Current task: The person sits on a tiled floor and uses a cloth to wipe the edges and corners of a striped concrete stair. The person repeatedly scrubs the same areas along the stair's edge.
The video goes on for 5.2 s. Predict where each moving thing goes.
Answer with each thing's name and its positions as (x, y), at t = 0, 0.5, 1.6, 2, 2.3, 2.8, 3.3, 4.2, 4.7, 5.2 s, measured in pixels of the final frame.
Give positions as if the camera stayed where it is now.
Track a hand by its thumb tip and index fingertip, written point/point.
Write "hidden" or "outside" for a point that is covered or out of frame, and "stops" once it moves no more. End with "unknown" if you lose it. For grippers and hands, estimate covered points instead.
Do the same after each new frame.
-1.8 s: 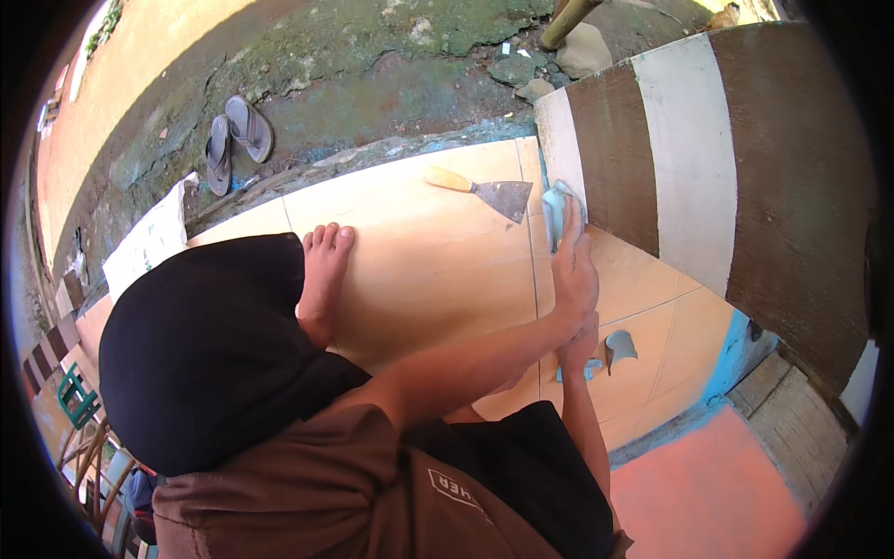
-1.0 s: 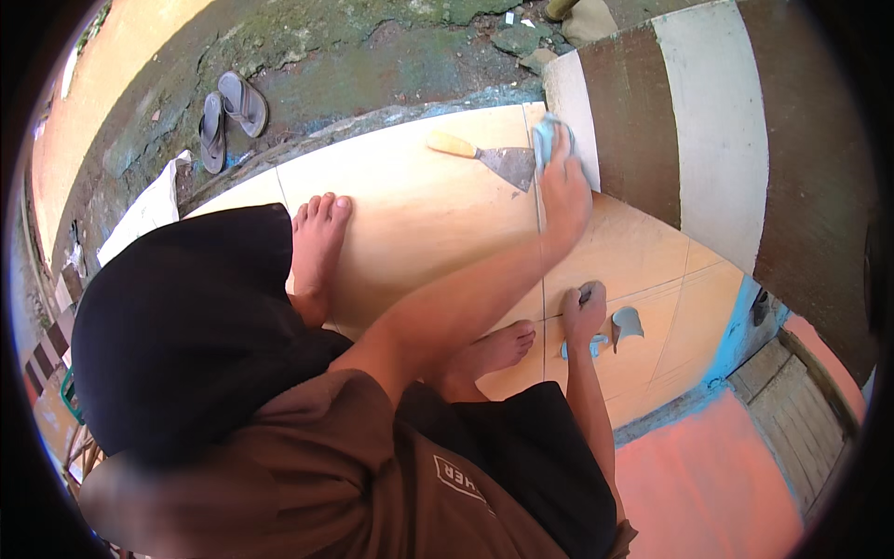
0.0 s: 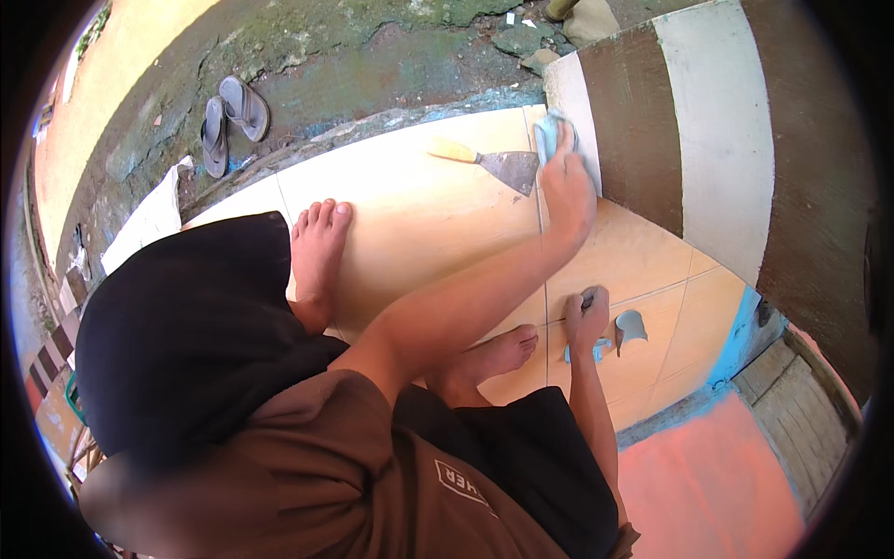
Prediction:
putty knife with yellow wooden handle: (486, 159) (486, 159) (489, 186) (565, 265) stops
blue-gray scrubbing cloth: (550, 136) (525, 94) (536, 108) (544, 128) (548, 191) (551, 153) (534, 138) (544, 153) (533, 127) (537, 149)
left hand: (567, 147)/(557, 119) (558, 119)/(548, 93) (567, 122)/(558, 103) (570, 158)/(560, 126) (574, 213)/(564, 182) (567, 169)/(554, 134) (561, 156)/(548, 122) (565, 164)/(568, 149) (558, 156)/(555, 131) (564, 174)/(551, 140)
right hand: (580, 295)/(585, 297) (579, 295)/(584, 298) (501, 228)/(507, 181) (571, 292)/(596, 268) (575, 287)/(598, 265) (574, 298)/(597, 274) stops

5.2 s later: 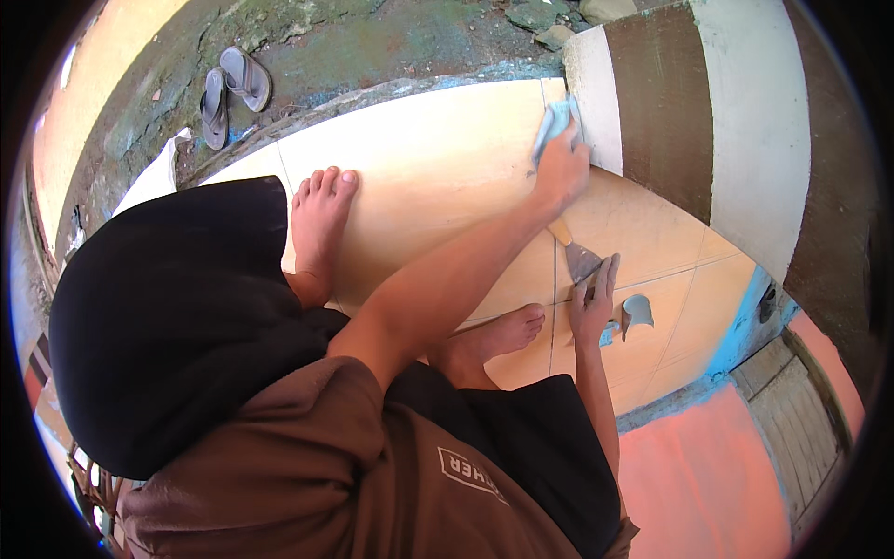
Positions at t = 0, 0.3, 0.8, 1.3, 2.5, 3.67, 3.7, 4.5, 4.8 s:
blue-gray scrubbing cloth: (556, 124) (555, 104) (565, 122) (547, 68) (566, 178) (573, 199) (574, 200) (561, 204) (561, 204)
blue-gray scrubbing cloth: (608, 334) (608, 334) (608, 334) (608, 334) (608, 334) (599, 347) (598, 347) (628, 299) (637, 273)
left hand: (582, 152)/(570, 117) (583, 145)/(573, 112) (584, 130)/(574, 89) (583, 101)/(575, 74) (579, 220)/(581, 188) (568, 239)/(583, 199) (569, 239)/(584, 200) (625, 281)/(620, 274) (632, 258)/(626, 256)
right hand: (586, 285)/(610, 257) (586, 288)/(609, 259) (587, 289)/(611, 259) (586, 289)/(609, 256) (601, 324)/(618, 303) (577, 353)/(590, 349) (578, 354)/(591, 348) (633, 297)/(630, 273) (647, 259)/(641, 243)

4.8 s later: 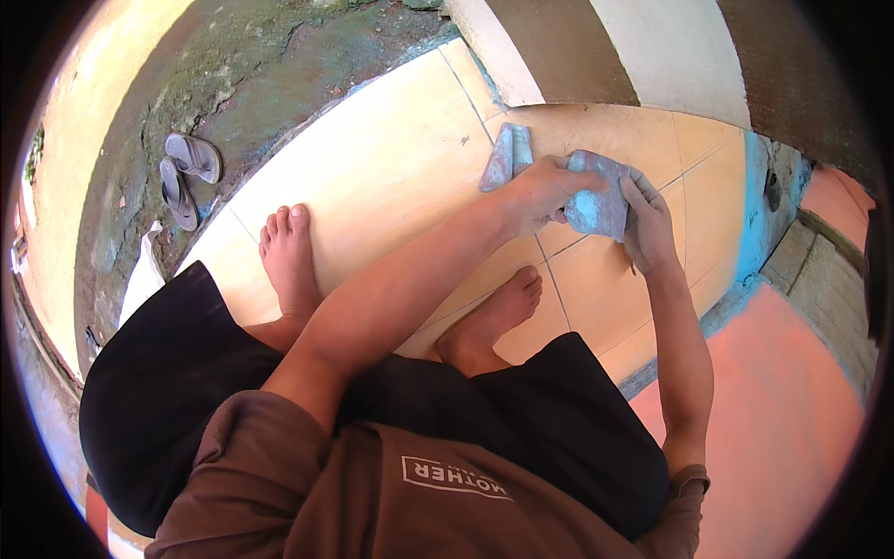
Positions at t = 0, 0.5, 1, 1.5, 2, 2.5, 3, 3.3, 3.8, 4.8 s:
blue-gray scrubbing cloth: (596, 196) (479, 101) (467, 39) (464, 49) (473, 37) outside (452, 21) (453, 21) (440, 14) (438, 12)
left hand: (602, 186)/(598, 188) (504, 140)/(487, 98) (502, 61)/(479, 43) (506, 63)/(487, 50) (510, 67)/(488, 39) (484, 19)/(461, 2) (496, 35)/(473, 20) (494, 32)/(474, 19) (484, 30)/(466, 21) (478, 25)/(459, 17)
right hand: (622, 183)/(611, 169) (535, 189)/(519, 137) (526, 170)/(533, 128) (526, 179)/(538, 137) (527, 180)/(535, 140) (526, 179)/(536, 140) (525, 186)/(535, 150) (528, 177)/(535, 139) stops

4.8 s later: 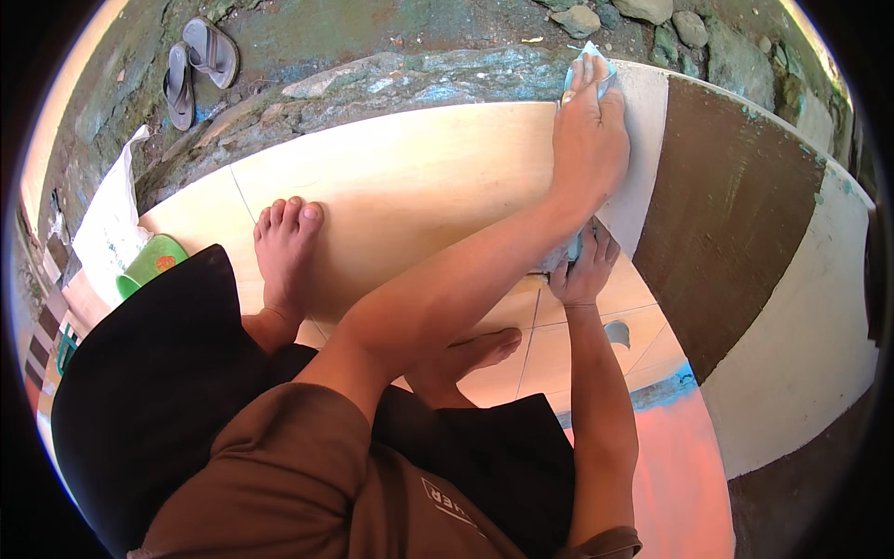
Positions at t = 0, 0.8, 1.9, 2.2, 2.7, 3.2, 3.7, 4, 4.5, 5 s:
blue-gray scrubbing cloth: (590, 74) (593, 136) (611, 121) (619, 106) (600, 62) (605, 79) (585, 73) (589, 62) (589, 132) (589, 68)
left hand: (614, 109)/(593, 72) (617, 151)/(598, 109) (635, 146)/(622, 95) (636, 136)/(622, 84) (638, 104)/(626, 63) (623, 103)/(602, 63) (615, 101)/(604, 75) (615, 102)/(594, 69) (617, 143)/(595, 104) (616, 114)/(593, 76)

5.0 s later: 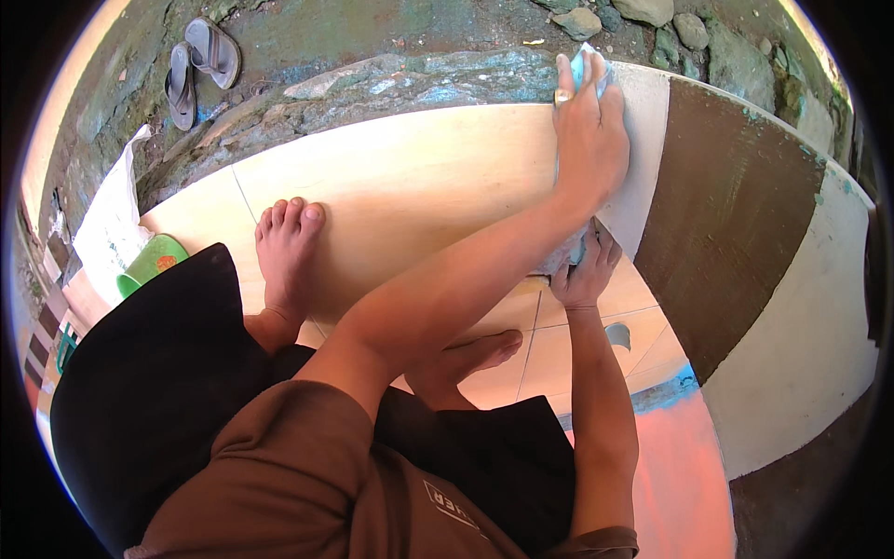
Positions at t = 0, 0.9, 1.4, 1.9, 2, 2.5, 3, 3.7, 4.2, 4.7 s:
blue-gray scrubbing cloth: (590, 70) (596, 159) (590, 163) (590, 164) (594, 149) (598, 168) (602, 171) (601, 152) (600, 150) (594, 156)
left hand: (616, 115)/(593, 77) (593, 170)/(600, 146) (598, 139)/(590, 116) (598, 126)/(597, 126) (597, 117)/(596, 120) (601, 121)/(596, 125) (604, 126)/(599, 129) (602, 119)/(598, 123) stops

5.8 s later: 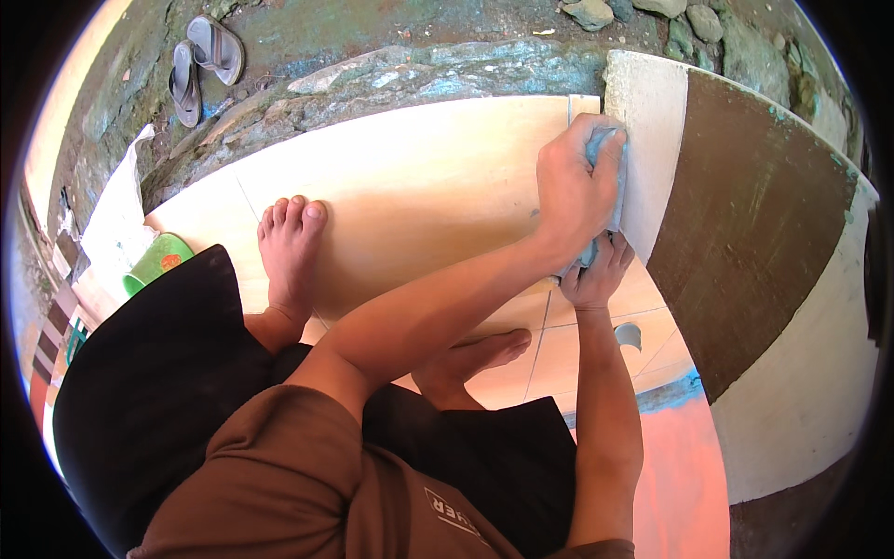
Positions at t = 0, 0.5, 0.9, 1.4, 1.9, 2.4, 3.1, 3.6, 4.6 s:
blue-gray scrubbing cloth: (609, 165) (610, 131) (624, 141) (627, 162) (597, 119) (611, 128) (615, 217) (609, 123) (604, 62)
left hand: (615, 136)/(612, 131) (614, 109)/(611, 111) (632, 116)/(600, 95) (637, 167)/(618, 158) (608, 147)/(595, 121) (618, 149)/(600, 100) (628, 245)/(621, 192) (635, 176)/(615, 129) (628, 110)/(611, 77)
right hand: (570, 258)/(599, 226) (570, 254)/(600, 224) (572, 250)/(601, 222) (576, 243)/(610, 213) (571, 235)/(600, 206) (569, 243)/(601, 209) (571, 230)/(603, 207) (575, 240)/(608, 217) (568, 250)/(607, 217)

